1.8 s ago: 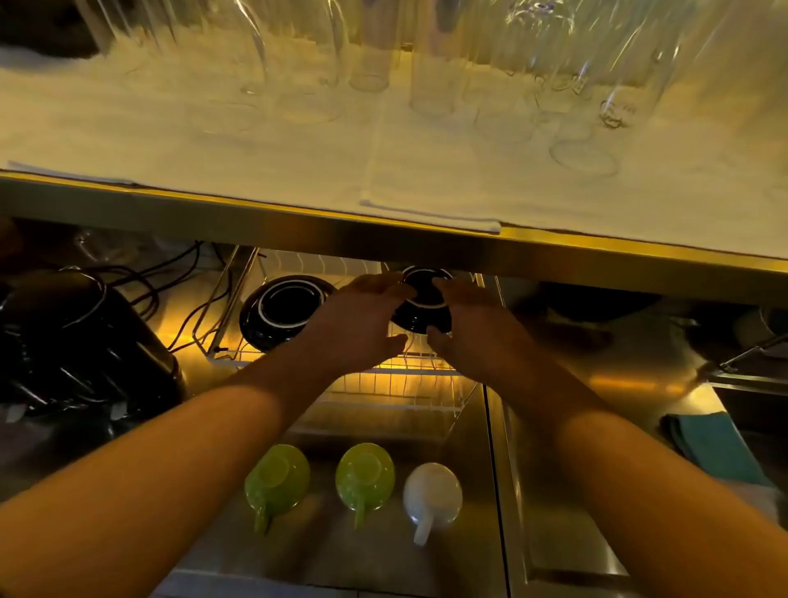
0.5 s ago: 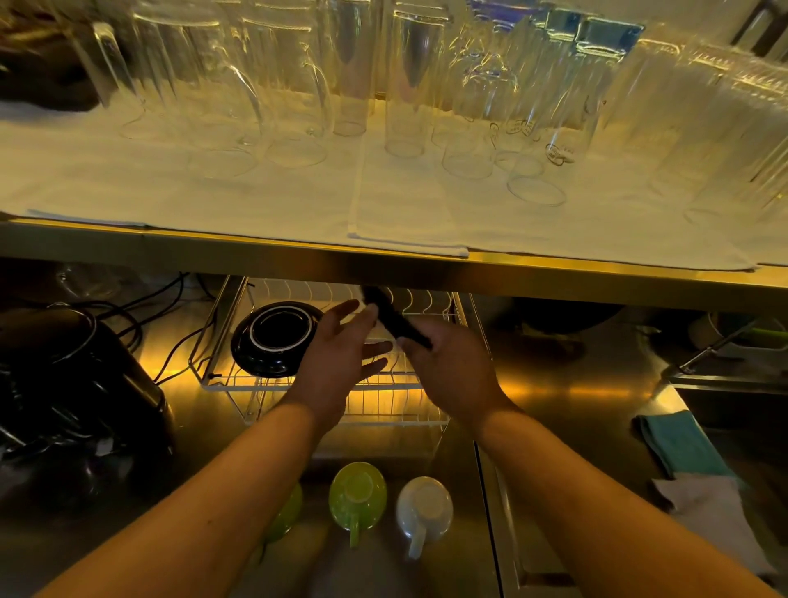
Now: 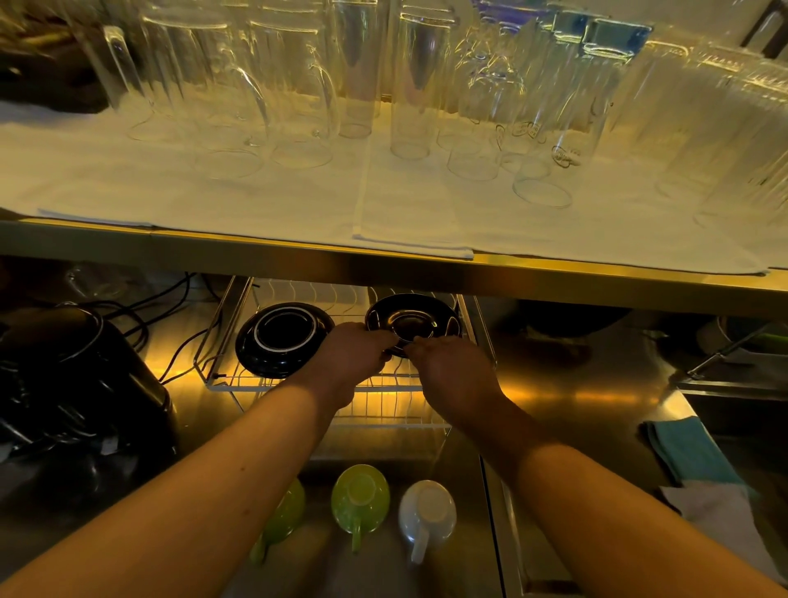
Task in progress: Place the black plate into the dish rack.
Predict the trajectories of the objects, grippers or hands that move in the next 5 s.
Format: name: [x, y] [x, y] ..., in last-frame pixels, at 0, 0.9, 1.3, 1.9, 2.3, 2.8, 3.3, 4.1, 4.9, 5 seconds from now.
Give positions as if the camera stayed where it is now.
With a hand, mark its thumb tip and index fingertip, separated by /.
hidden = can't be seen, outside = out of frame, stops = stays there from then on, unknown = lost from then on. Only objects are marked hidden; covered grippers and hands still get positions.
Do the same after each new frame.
black saucer: [283, 338] [286, 335] [285, 336] [251, 317] [284, 324] [289, 323] [290, 321] [291, 324] [293, 315] [296, 315]
left hand: [393, 339]/[393, 340] [299, 367]/[298, 332] [302, 364]/[301, 330] [222, 302]/[239, 309] [260, 347]/[261, 325] [278, 342]/[256, 313] [313, 353]/[301, 320] [312, 358]/[316, 333] [309, 343]/[314, 328] [310, 344]/[316, 328]
right hand: [422, 362]/[407, 343] [323, 359]/[325, 365] [319, 345]/[320, 357] [267, 336]/[257, 323] [307, 377]/[293, 357] [298, 363]/[288, 354] [372, 353]/[379, 321] [387, 350]/[383, 327] [395, 348]/[391, 332] [388, 352]/[384, 333]

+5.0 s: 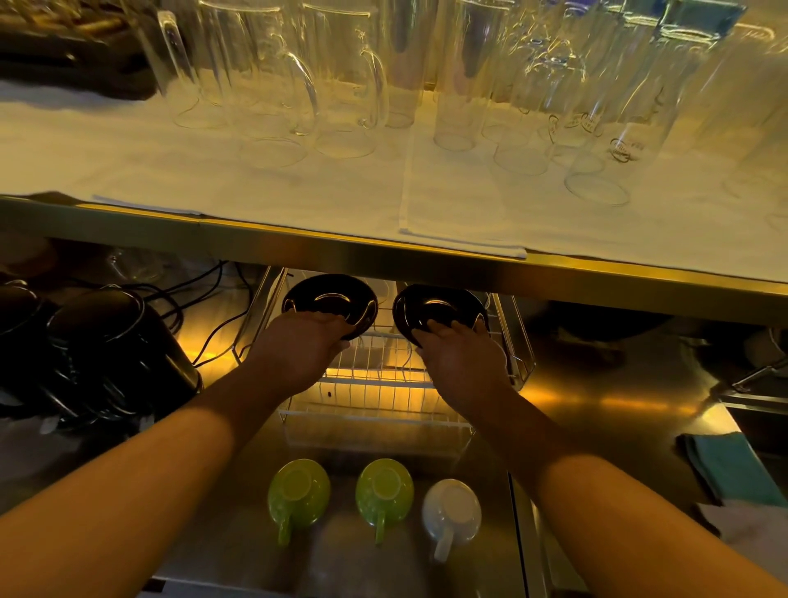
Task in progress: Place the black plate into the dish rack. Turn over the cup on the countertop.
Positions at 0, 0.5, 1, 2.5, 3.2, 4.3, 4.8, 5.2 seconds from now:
white cup: [451, 512] [451, 512] [451, 512] [451, 496] [457, 489] stops
green cup: [384, 493] [384, 493] [384, 493] [384, 493] [384, 493] [384, 493] [386, 486] [352, 502]
left hand: [345, 338]/[350, 321] [343, 387]/[347, 319] [346, 385]/[341, 321] [307, 540]/[259, 485] [311, 535]/[260, 484] stops
right hand: [422, 350]/[418, 329] [420, 355]/[416, 331] [418, 361]/[415, 331] [432, 523]/[439, 521] [454, 532]/[438, 531] [399, 550]/[400, 548] [384, 549]/[390, 551] [348, 491]/[362, 495]

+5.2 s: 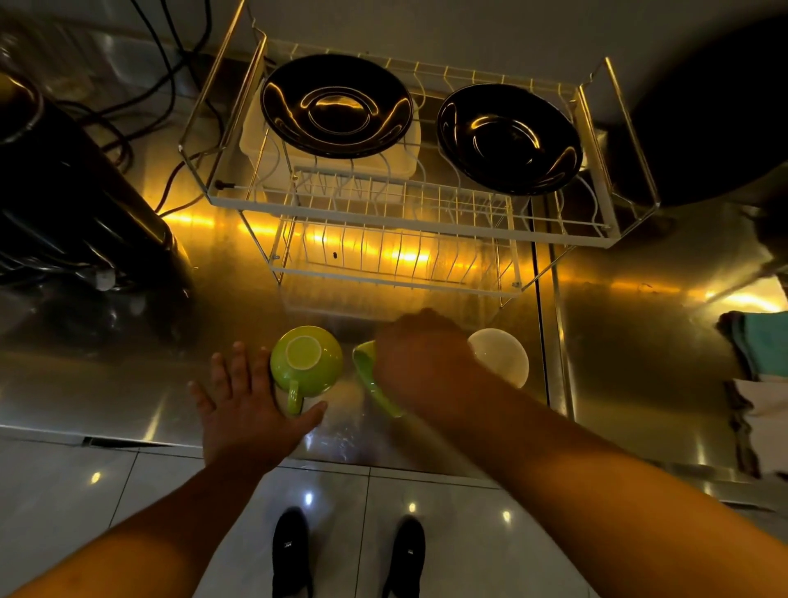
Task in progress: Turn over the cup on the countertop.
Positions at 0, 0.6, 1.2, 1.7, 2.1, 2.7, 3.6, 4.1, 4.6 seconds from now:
green cup: [376, 374] [399, 347] [401, 351] stops
green cup: [307, 360] [307, 360] [307, 360] [307, 360] [307, 360] [309, 352] [313, 332] [313, 337] [314, 340]
left hand: [323, 401]/[260, 350] [323, 404]/[261, 353] [322, 402]/[260, 351] [323, 402]/[261, 351] [320, 400]/[260, 350] [307, 410]/[254, 347] [307, 397]/[260, 351] stops
right hand: [372, 362]/[389, 366] [394, 392]/[381, 403] [398, 391]/[385, 406] [399, 394]/[389, 411] [355, 415]/[360, 418] [282, 398]/[289, 392] [307, 375]/[298, 383] [307, 378]/[299, 380] [305, 384]/[300, 383]

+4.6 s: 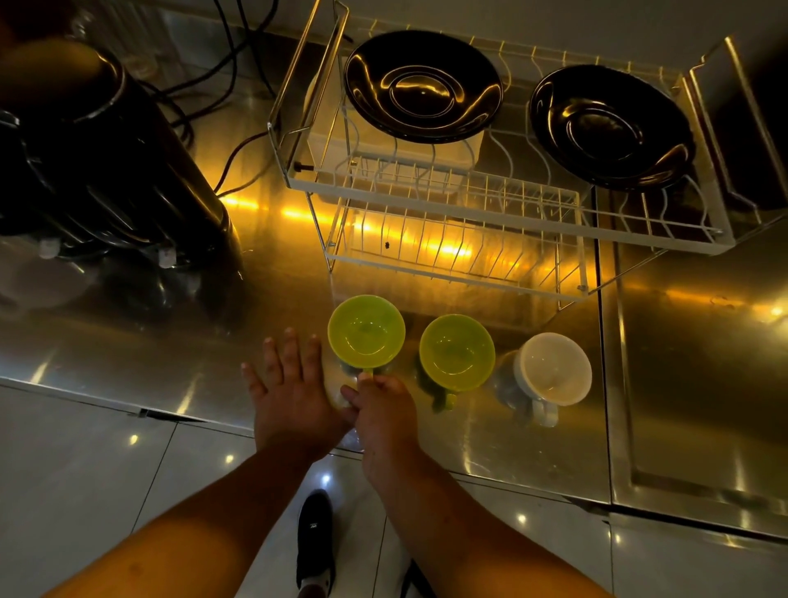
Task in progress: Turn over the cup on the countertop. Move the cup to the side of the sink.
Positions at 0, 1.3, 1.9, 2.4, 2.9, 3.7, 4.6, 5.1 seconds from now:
white cup: [552, 370] [552, 370] [554, 366] [558, 368] [655, 319] [661, 283] stops
left hand: [356, 391]/[309, 338] [372, 394]/[309, 342] [388, 384]/[312, 340] stops
right hand: [357, 375]/[353, 374] [560, 438]/[579, 433] [544, 411]/[550, 416] [560, 405]/[550, 421] [656, 350]/[641, 358] [655, 311]/[646, 316] [598, 356]/[594, 364] [444, 399]/[458, 404]

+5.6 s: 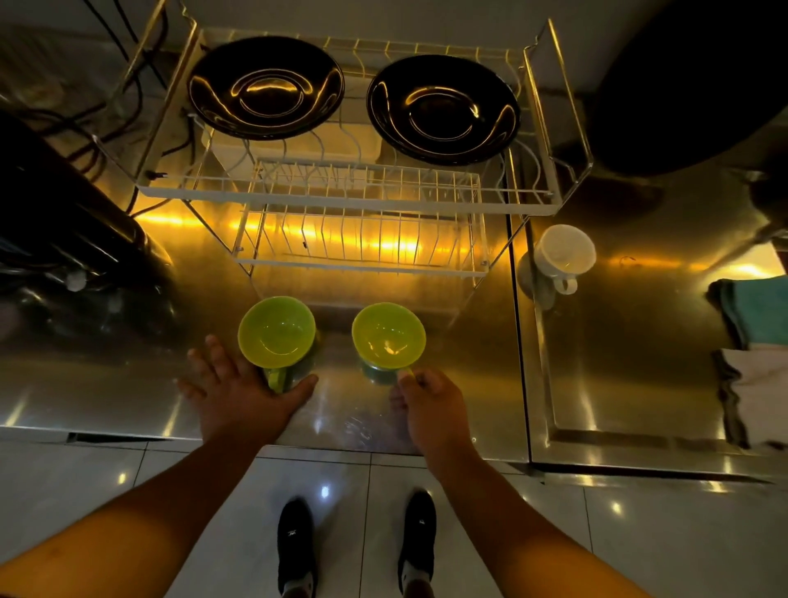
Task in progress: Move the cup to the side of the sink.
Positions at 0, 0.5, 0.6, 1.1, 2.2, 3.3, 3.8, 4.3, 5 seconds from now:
green cup: [388, 337] [468, 352] [487, 350] [605, 329] [621, 262] [622, 269] stops
green cup: [276, 333] [298, 330] [329, 333] [402, 334] [402, 334] [402, 334] [402, 329] [483, 334] [720, 299]
left hand: [310, 379]/[237, 346] [324, 375]/[273, 323] [344, 378]/[295, 322] [397, 387]/[348, 326] [394, 380]/[346, 326] [385, 383]/[346, 327] [394, 383]/[346, 328] [429, 389]/[398, 328] [529, 366]/[506, 307]
right hand: [403, 375]/[401, 391] [487, 391]/[480, 403] [505, 389]/[495, 400] [620, 367]/[605, 376] [622, 290]/[615, 293] [382, 381]/[403, 396] [400, 376]/[403, 387] [506, 376]/[497, 393] [728, 331]/[704, 340]

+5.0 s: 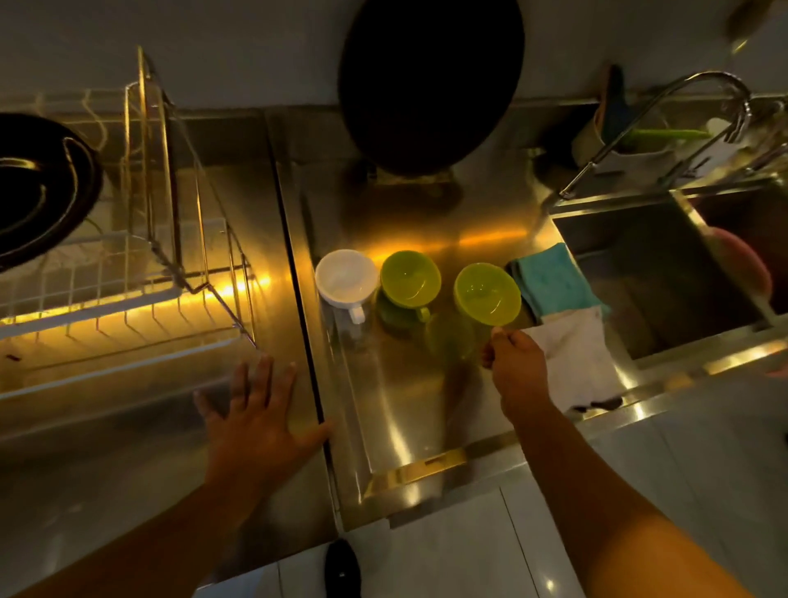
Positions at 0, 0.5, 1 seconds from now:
green cup: [486, 295] [477, 279] [474, 279]
left hand: [324, 422]/[289, 361] [314, 407]/[289, 361] [301, 403]/[287, 362]
right hand: [496, 327]/[481, 341] [488, 305]/[479, 321] [483, 308]/[476, 320]

